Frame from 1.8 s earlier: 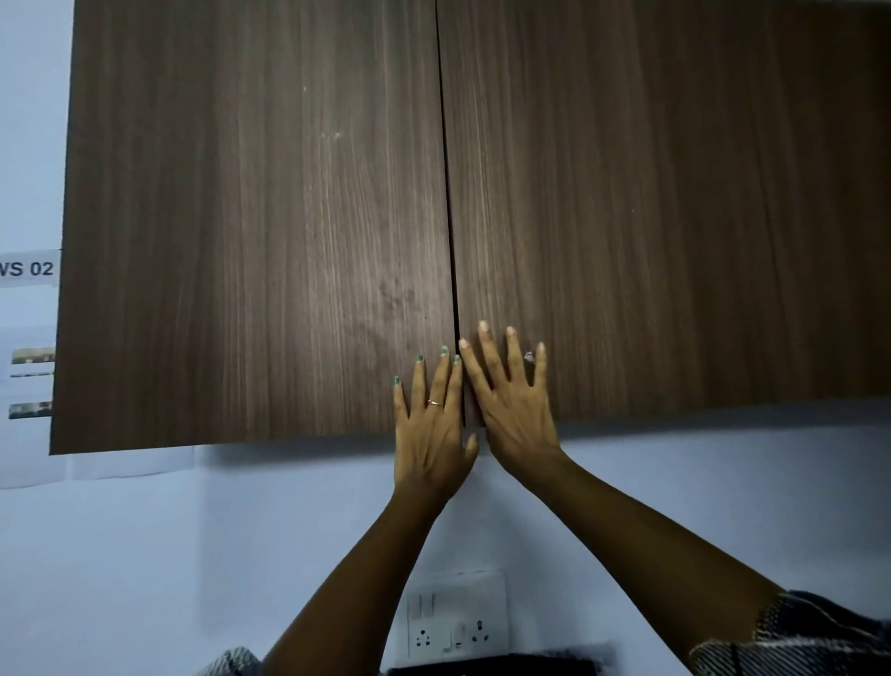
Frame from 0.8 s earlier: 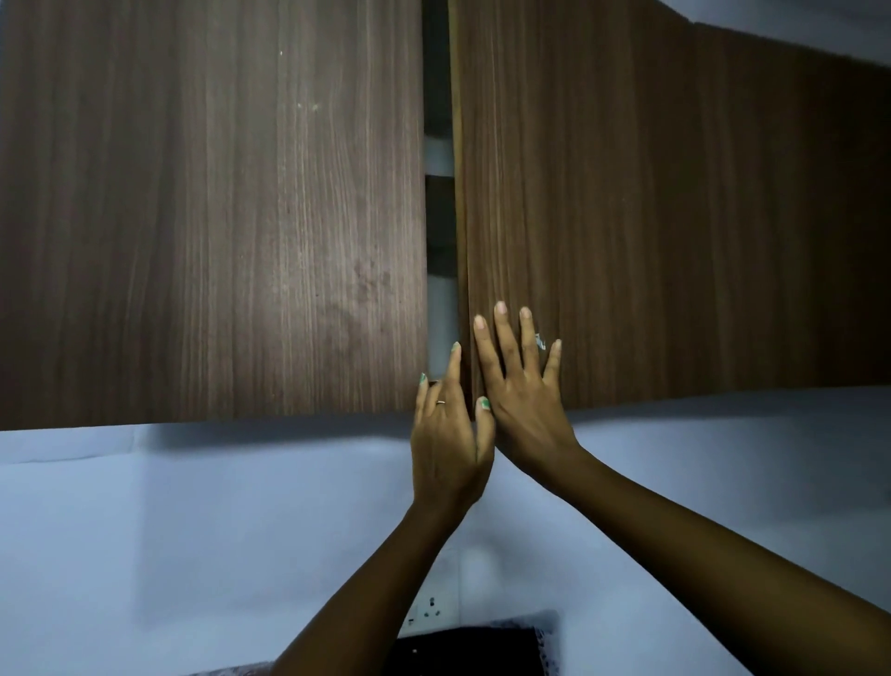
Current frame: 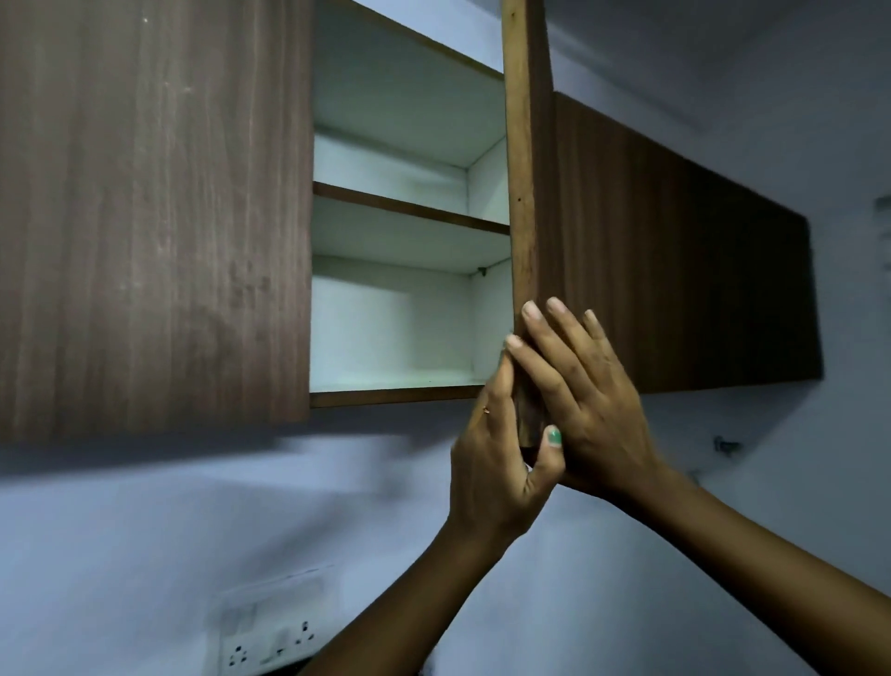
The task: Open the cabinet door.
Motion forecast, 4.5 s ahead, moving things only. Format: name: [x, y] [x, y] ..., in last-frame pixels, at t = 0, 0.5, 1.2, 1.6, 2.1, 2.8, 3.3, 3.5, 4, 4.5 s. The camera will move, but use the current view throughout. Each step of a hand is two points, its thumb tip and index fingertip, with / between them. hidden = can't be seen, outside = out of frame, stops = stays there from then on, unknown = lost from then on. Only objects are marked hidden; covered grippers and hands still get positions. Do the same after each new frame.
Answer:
wooden cabinet door with white inner face: [536, 195] [621, 204] [718, 222] [729, 248] [512, 237] [512, 237] [512, 237] [512, 237] hidden hidden
wooden cabinet door with white inner face: [146, 202] [146, 202] [146, 202] [146, 202] [146, 202] [146, 202] [146, 202] [57, 211] [152, 182] [66, 43]
left hand: [550, 419]/[509, 337] [745, 435]/[674, 330] outside/[862, 358] outside/[872, 391] outside/[874, 394] [439, 396]/[436, 371] [288, 416]/[277, 348] [274, 403]/[283, 349] [272, 412]/[280, 343] [248, 421]/[244, 329]
right hand: [505, 401]/[515, 329] [648, 400]/[665, 345] [842, 417]/[887, 340] outside [889, 406]/outside [449, 391]/[448, 351] [289, 361]/[310, 339] [293, 362]/[292, 359] [292, 371]/[291, 373] [256, 375]/[270, 361]

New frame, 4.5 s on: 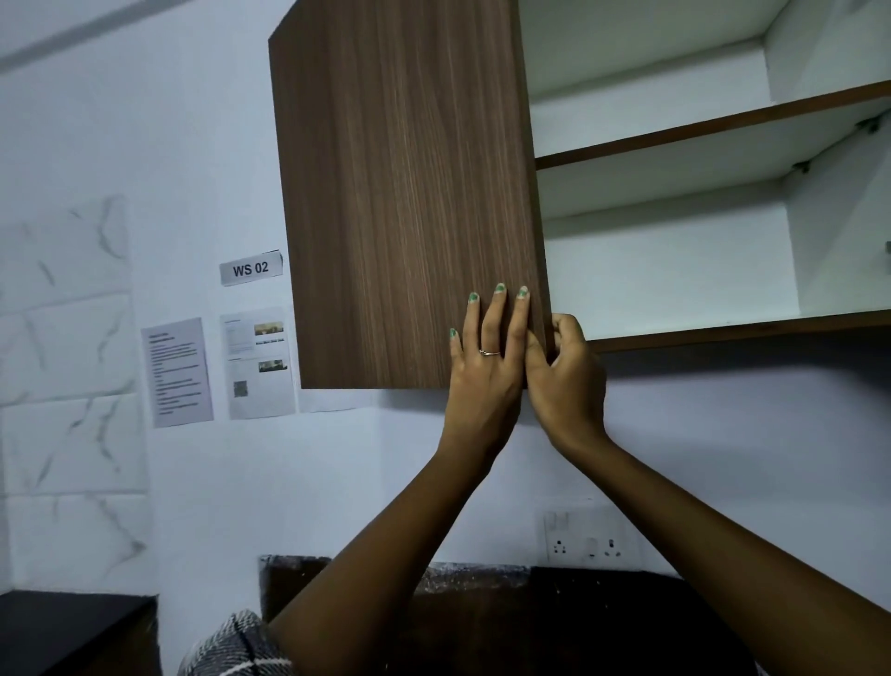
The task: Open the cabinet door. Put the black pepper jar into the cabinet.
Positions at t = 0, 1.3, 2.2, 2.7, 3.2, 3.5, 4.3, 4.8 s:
wooden cabinet door with white inner face: [411, 174] [60, 174] [189, 295] stops
black pepper jar with steel lid: hidden hidden hidden hidden outside outside outside [548, 611]
left hand: [527, 361]/[515, 295] outside outside/[15, 397] [363, 647]/[382, 567] outside outside outside [593, 651]/[543, 573]
right hand: [526, 326]/[536, 316] outside [16, 480]/[46, 424] [381, 615]/[383, 590] outside outside outside [514, 605]/[534, 553]

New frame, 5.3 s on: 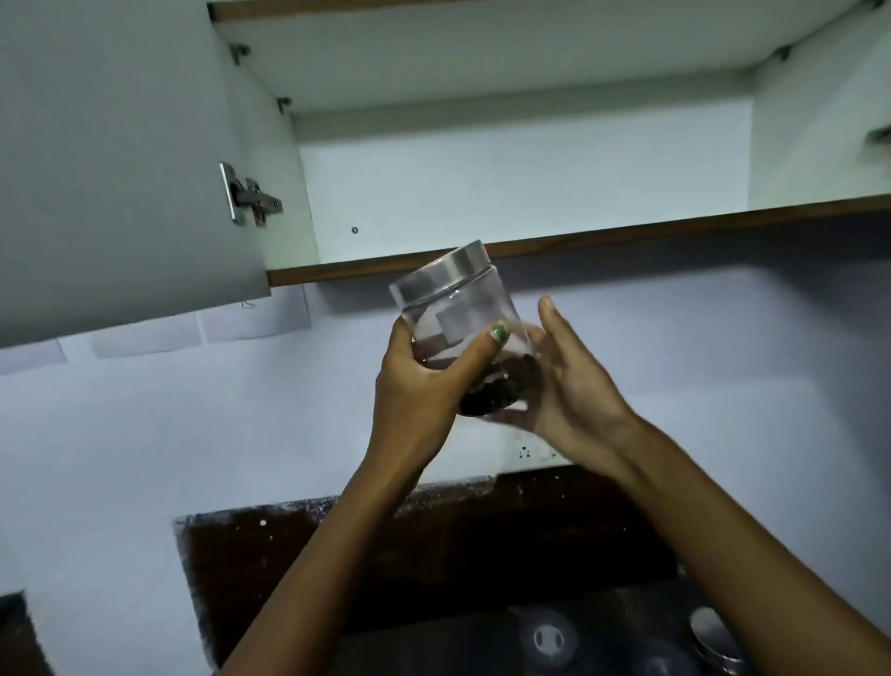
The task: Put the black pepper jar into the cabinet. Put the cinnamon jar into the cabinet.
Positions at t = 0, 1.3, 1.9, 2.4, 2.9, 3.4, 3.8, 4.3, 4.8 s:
black pepper jar with steel lid: [466, 330] [475, 271] [368, 189] [321, 208] stops
left hand: [508, 334]/[457, 297] [420, 273]/[427, 245] [372, 227]/[335, 183] [327, 224]/[307, 201] [313, 242]/[272, 214] [360, 307]/[341, 261] [441, 530]/[431, 477] outside outside
right hand: [535, 303]/[480, 318] [453, 328]/[507, 237] [354, 250]/[418, 171] [316, 247]/[358, 191] [327, 271]/[354, 210] [350, 318]/[346, 282] [448, 528]/[429, 492] outside outside

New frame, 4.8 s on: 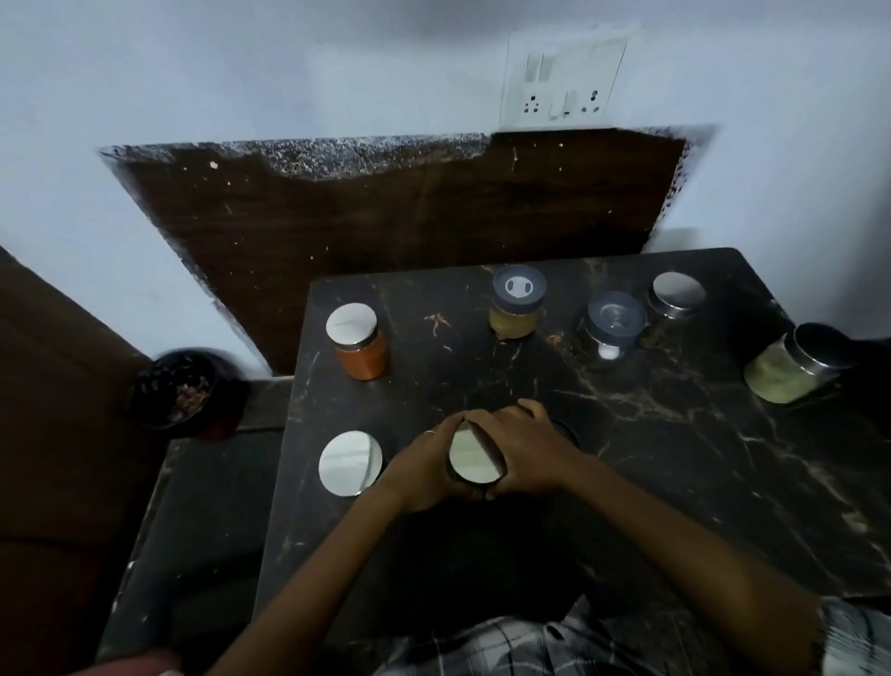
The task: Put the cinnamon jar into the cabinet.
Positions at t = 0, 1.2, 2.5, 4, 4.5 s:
cinnamon jar with steel lid: [476, 453] hidden hidden hidden outside

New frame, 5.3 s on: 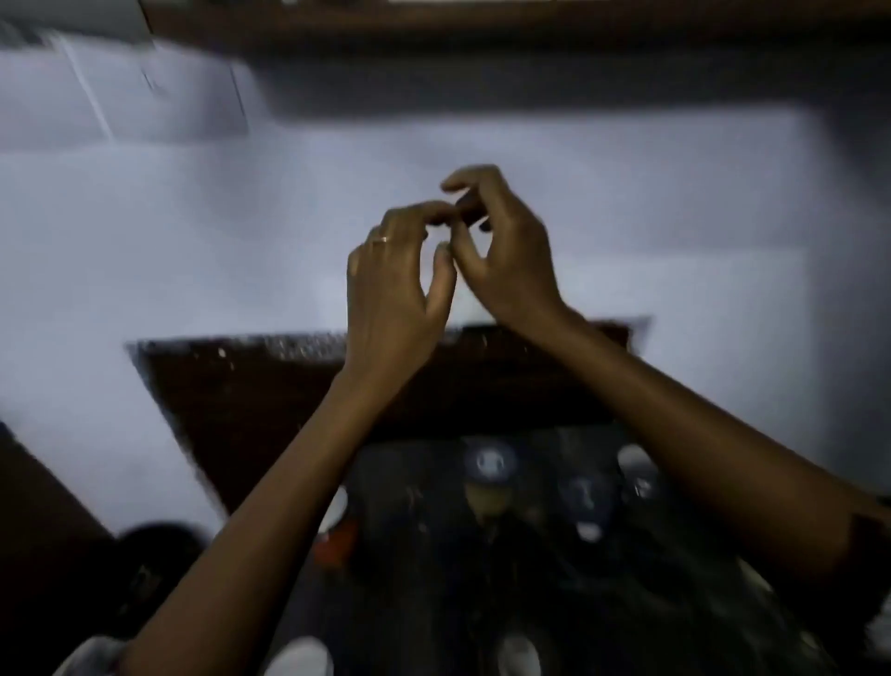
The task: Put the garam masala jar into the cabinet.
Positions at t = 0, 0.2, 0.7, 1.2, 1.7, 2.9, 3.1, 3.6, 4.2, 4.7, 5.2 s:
garam masala jar with grey lid: [518, 654] [518, 654] outside outside [518, 476] outside outside outside outside outside outside
left hand: [443, 244]/[447, 208] [490, 383]/[485, 346] outside/[512, 606] outside/[514, 615] [518, 503]/[499, 429] [562, 62]/[544, 64] [528, 18]/[555, 44] [552, 26]/[565, 60] [589, 104]/[554, 48] outside outside
right hand: [456, 225]/[448, 190] [501, 344]/[490, 326] outside/[494, 591] outside/[500, 596] [501, 486]/[512, 403] [498, 179]/[614, 83] [597, 119]/[567, 104] [495, 187]/[621, 74] [572, 154]/[624, 56] outside outside

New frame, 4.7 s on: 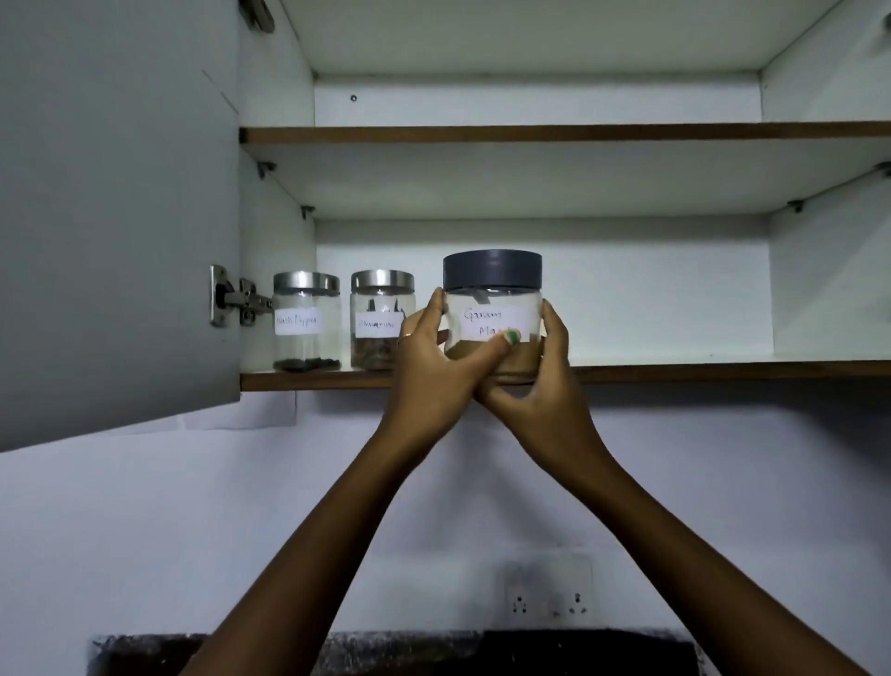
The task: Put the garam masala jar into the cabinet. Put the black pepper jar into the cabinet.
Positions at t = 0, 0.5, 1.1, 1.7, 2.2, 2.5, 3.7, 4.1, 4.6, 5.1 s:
garam masala jar with grey lid: [493, 316] [459, 318] stops
black pepper jar with grey lid: outside outside outside outside outside outside [534, 527] [524, 454] [501, 426] [518, 440]
left hand: [509, 335]/[461, 282] [473, 339]/[420, 297] [466, 349]/[426, 316] [551, 595]/[541, 517] outside outside [533, 495]/[527, 493] [531, 423]/[516, 415] [472, 399]/[514, 406] [460, 406]/[519, 416]
right hand: [461, 378]/[529, 295] [459, 356]/[502, 303] [457, 370]/[506, 311] [546, 583]/[546, 507] outside outside [599, 546]/[602, 493] [602, 517]/[536, 484] [541, 516]/[559, 439] [499, 548]/[570, 433]

